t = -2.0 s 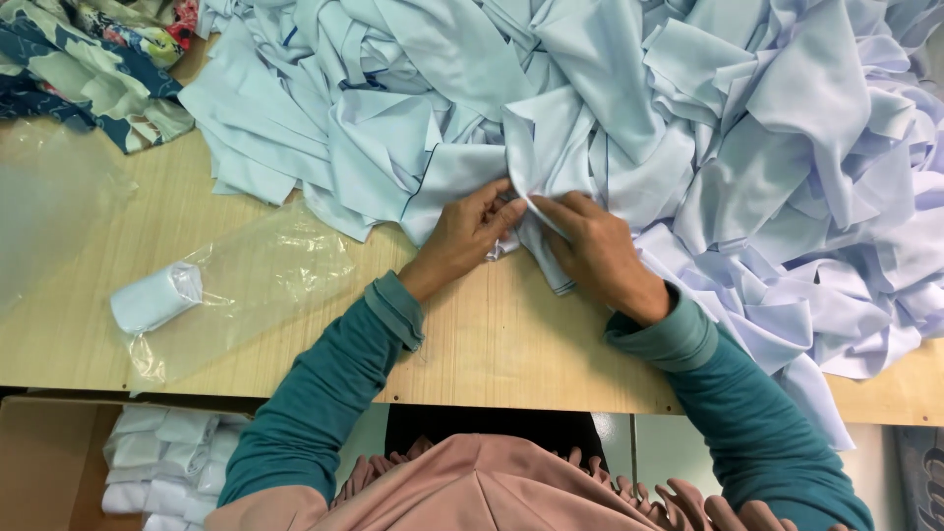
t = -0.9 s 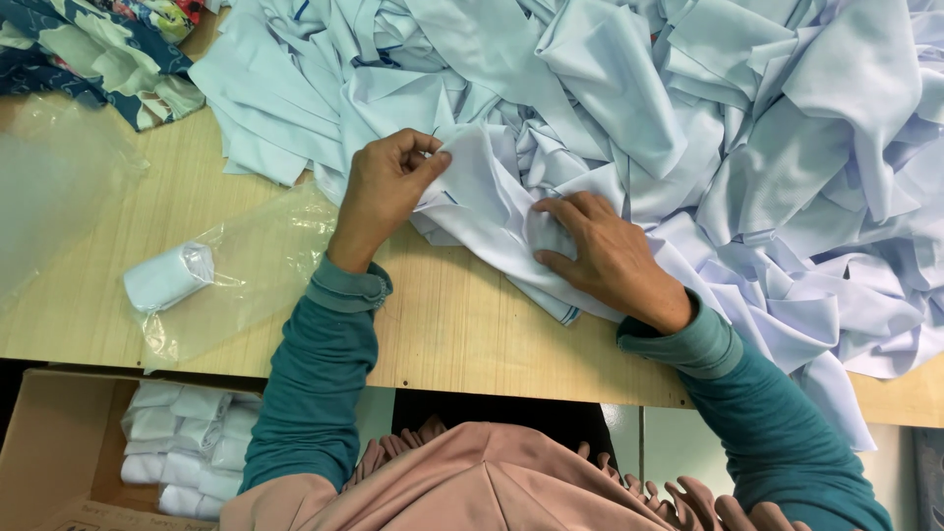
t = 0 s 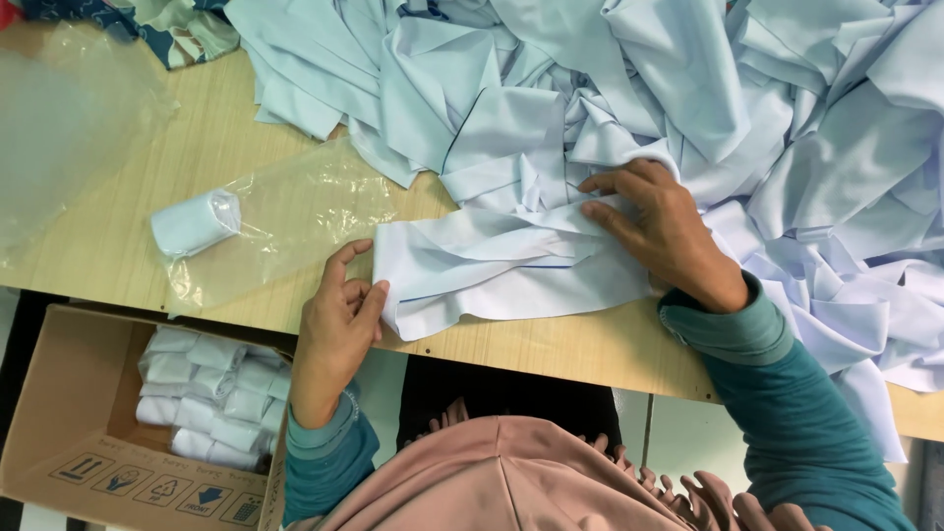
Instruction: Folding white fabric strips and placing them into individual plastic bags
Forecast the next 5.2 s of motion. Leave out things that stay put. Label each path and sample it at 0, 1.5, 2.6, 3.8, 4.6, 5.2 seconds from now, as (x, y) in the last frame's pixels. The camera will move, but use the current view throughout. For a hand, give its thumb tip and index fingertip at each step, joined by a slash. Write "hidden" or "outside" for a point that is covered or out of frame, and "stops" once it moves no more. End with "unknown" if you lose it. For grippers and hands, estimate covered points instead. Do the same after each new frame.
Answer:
white fabric strip: (509, 265) (482, 261) (478, 286) (485, 276) (500, 276) (483, 271)
left hand: (378, 288)/(367, 248) (388, 305)/(374, 257) (354, 281)/(366, 262) (371, 273)/(368, 249) (386, 279)/(384, 258) (465, 301)/(453, 258)
right hand: (585, 209)/(585, 187) (592, 209)/(598, 186) (570, 195)/(572, 186) (569, 184)/(571, 173) (581, 228)/(566, 194) (505, 281)/(489, 236)

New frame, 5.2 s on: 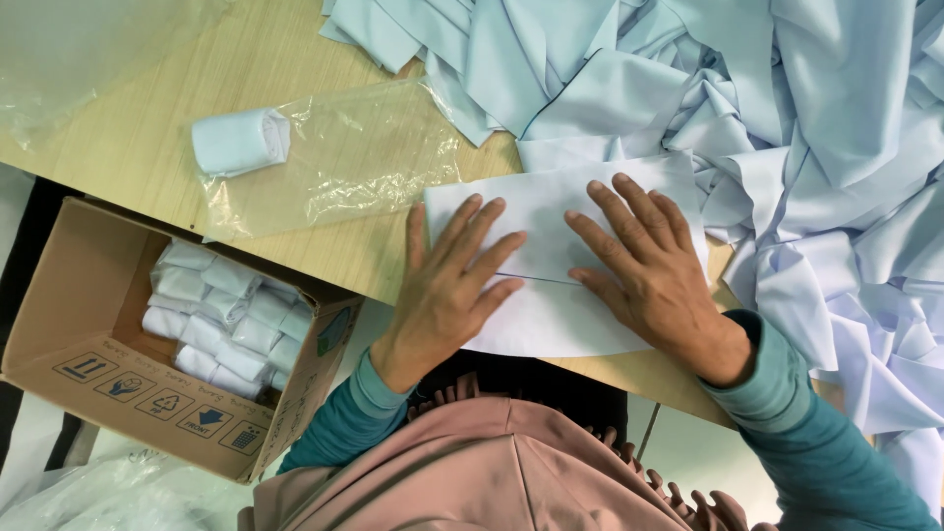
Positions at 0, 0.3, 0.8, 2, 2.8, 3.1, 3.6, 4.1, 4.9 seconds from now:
white fabric strip: (558, 254) (558, 257) (558, 257) (570, 261) (534, 278) (526, 281) (529, 282) (526, 284) (520, 282)
white fabric strip with teal-striped edge: hidden hidden hidden hidden (679, 266) (679, 266) (674, 284) (895, 199) (895, 199)
left hand: (524, 281)/(525, 232) (512, 312)/(513, 241) (472, 313)/(463, 246) (463, 336)/(478, 329) (404, 344)/(424, 330) (400, 347)/(418, 332) (401, 343)/(417, 332) (403, 346)/(417, 333) (398, 337)/(415, 326)
right hand: (571, 268)/(570, 216) (571, 288)/(568, 212) (626, 286)/(636, 214) (565, 389)/(564, 316) (639, 343)/(613, 320) (598, 375)/(594, 336) (676, 270)/(682, 247) (858, 255)/(892, 218) (606, 349)/(577, 324)

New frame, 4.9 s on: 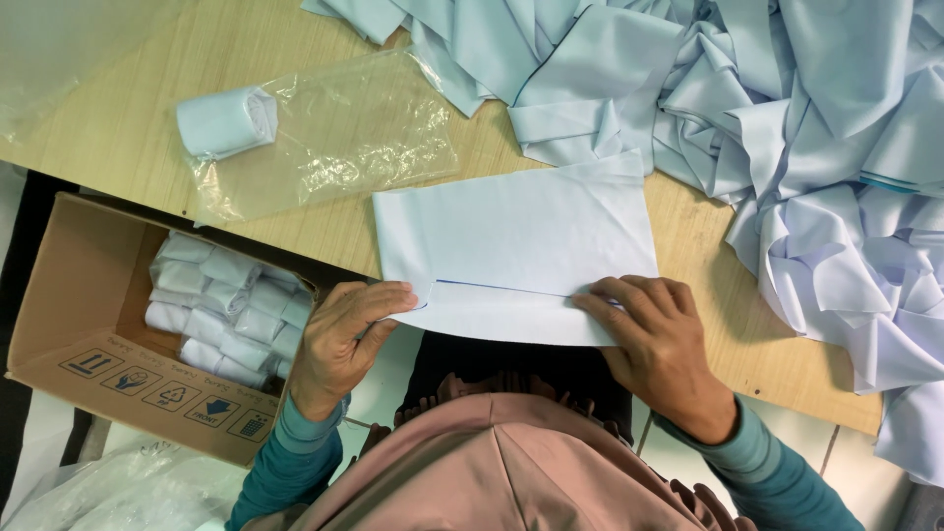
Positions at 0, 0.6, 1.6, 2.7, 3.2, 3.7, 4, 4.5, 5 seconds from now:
white fabric strip: (516, 255) (506, 239) (506, 239) (518, 253) stops
left hand: (395, 315)/(412, 304) (388, 297)/(381, 280) (389, 227)/(365, 213) (365, 241)/(386, 235) (363, 257)/(387, 255) (364, 259)/(389, 254) (368, 258)/(388, 253) (384, 271)/(384, 258) (421, 254)/(416, 240)
right hand: (607, 321)/(577, 296) (628, 251)/(632, 237) (610, 196)/(616, 168) (668, 235)/(646, 221) (666, 236)/(648, 225) (661, 244)/(641, 229) (659, 243)/(638, 233) (668, 241)/(639, 234) (638, 245)/(638, 229)

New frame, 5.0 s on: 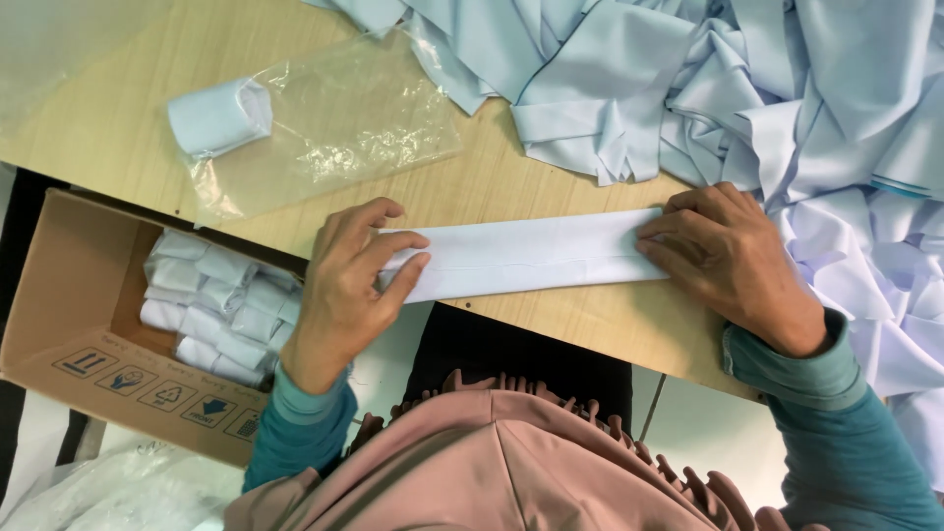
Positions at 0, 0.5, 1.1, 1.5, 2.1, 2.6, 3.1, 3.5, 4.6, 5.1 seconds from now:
white fabric strip: (524, 255) (514, 263) (512, 260) (510, 262) (493, 261) (491, 264) (494, 264) (487, 263) (479, 257) (475, 258)
left hand: (427, 257)/(422, 244) (608, 265)/(612, 240) (617, 255)/(611, 241) (618, 255)/(609, 235) (589, 259)/(605, 218) (599, 233)/(607, 204) (578, 237)/(598, 212) (550, 249)/(569, 228) (562, 245)/(572, 223) (564, 259)/(568, 222)
right hand: (646, 248)/(646, 231) (643, 247)/(647, 230) (637, 244)/(654, 220) (631, 241)/(636, 222) (619, 232)/(620, 159) (621, 239)/(606, 162) (625, 248)/(607, 165) (626, 251)/(608, 168) (588, 290)/(588, 275) (581, 296)/(585, 272)

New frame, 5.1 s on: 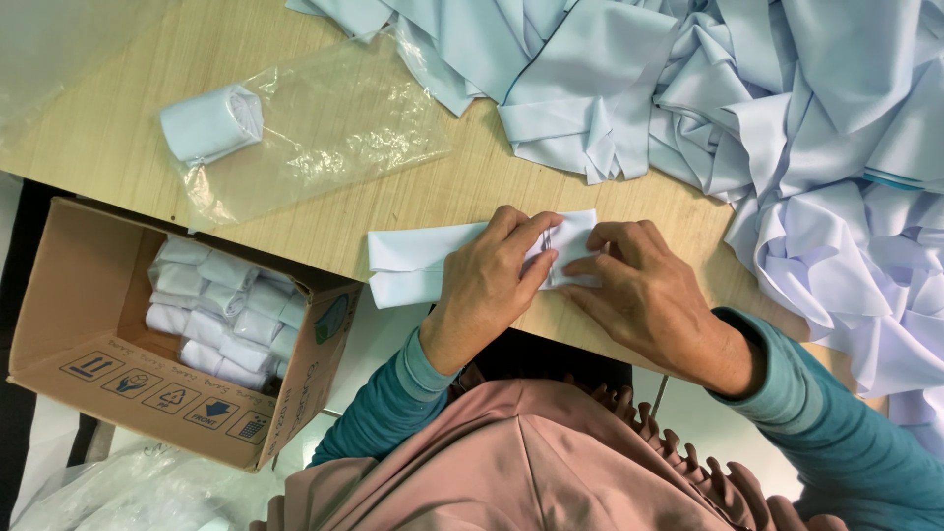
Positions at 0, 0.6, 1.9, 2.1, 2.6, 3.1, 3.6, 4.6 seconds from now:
white fabric strip: (465, 254) (458, 253) (437, 263) (437, 263) (483, 262) (540, 267) (545, 250) (553, 233)
left hand: (554, 254)/(558, 217) (549, 253)/(555, 215) (498, 218)/(516, 192) (496, 220)/(514, 194) (510, 270)/(528, 235) (514, 227)/(516, 178) (537, 209)/(534, 176) (537, 281)/(513, 224)
right hand: (572, 291)/(575, 266) (560, 279)/(607, 249) (517, 276)/(516, 259) (510, 274)/(518, 238) (551, 253)/(556, 176) (580, 212)/(540, 145) (575, 211)/(573, 129) (585, 196)/(575, 172)

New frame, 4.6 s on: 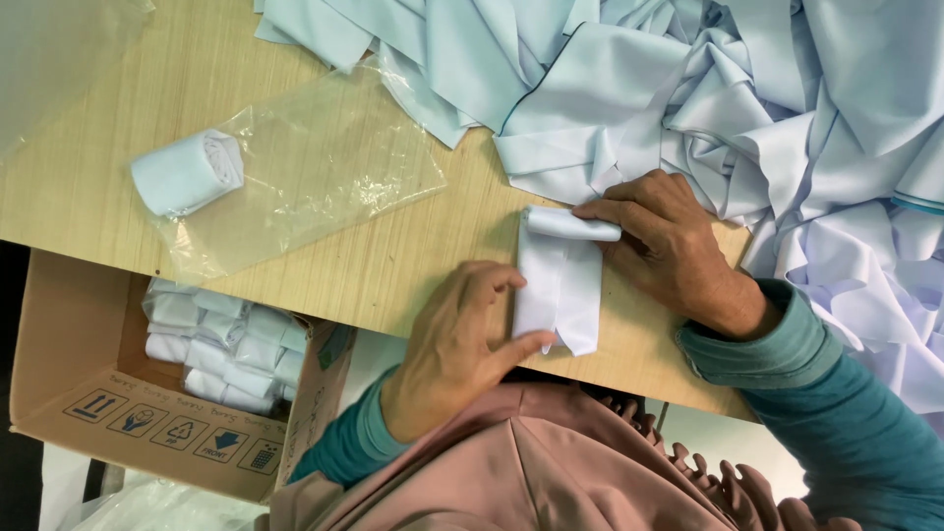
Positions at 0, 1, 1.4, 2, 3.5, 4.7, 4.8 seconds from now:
left hand: (548, 333)/(520, 273) (561, 333)/(556, 330) (563, 340)/(559, 330) (572, 348)/(565, 337) (569, 337)/(563, 327) (526, 291)/(540, 271) (524, 290)/(545, 278)
right hand: (593, 231)/(582, 208) (593, 222)/(574, 205) (607, 244)/(555, 233) (548, 260)/(563, 222) (551, 288)/(558, 248) (585, 282)/(567, 267) (592, 288)/(570, 274)

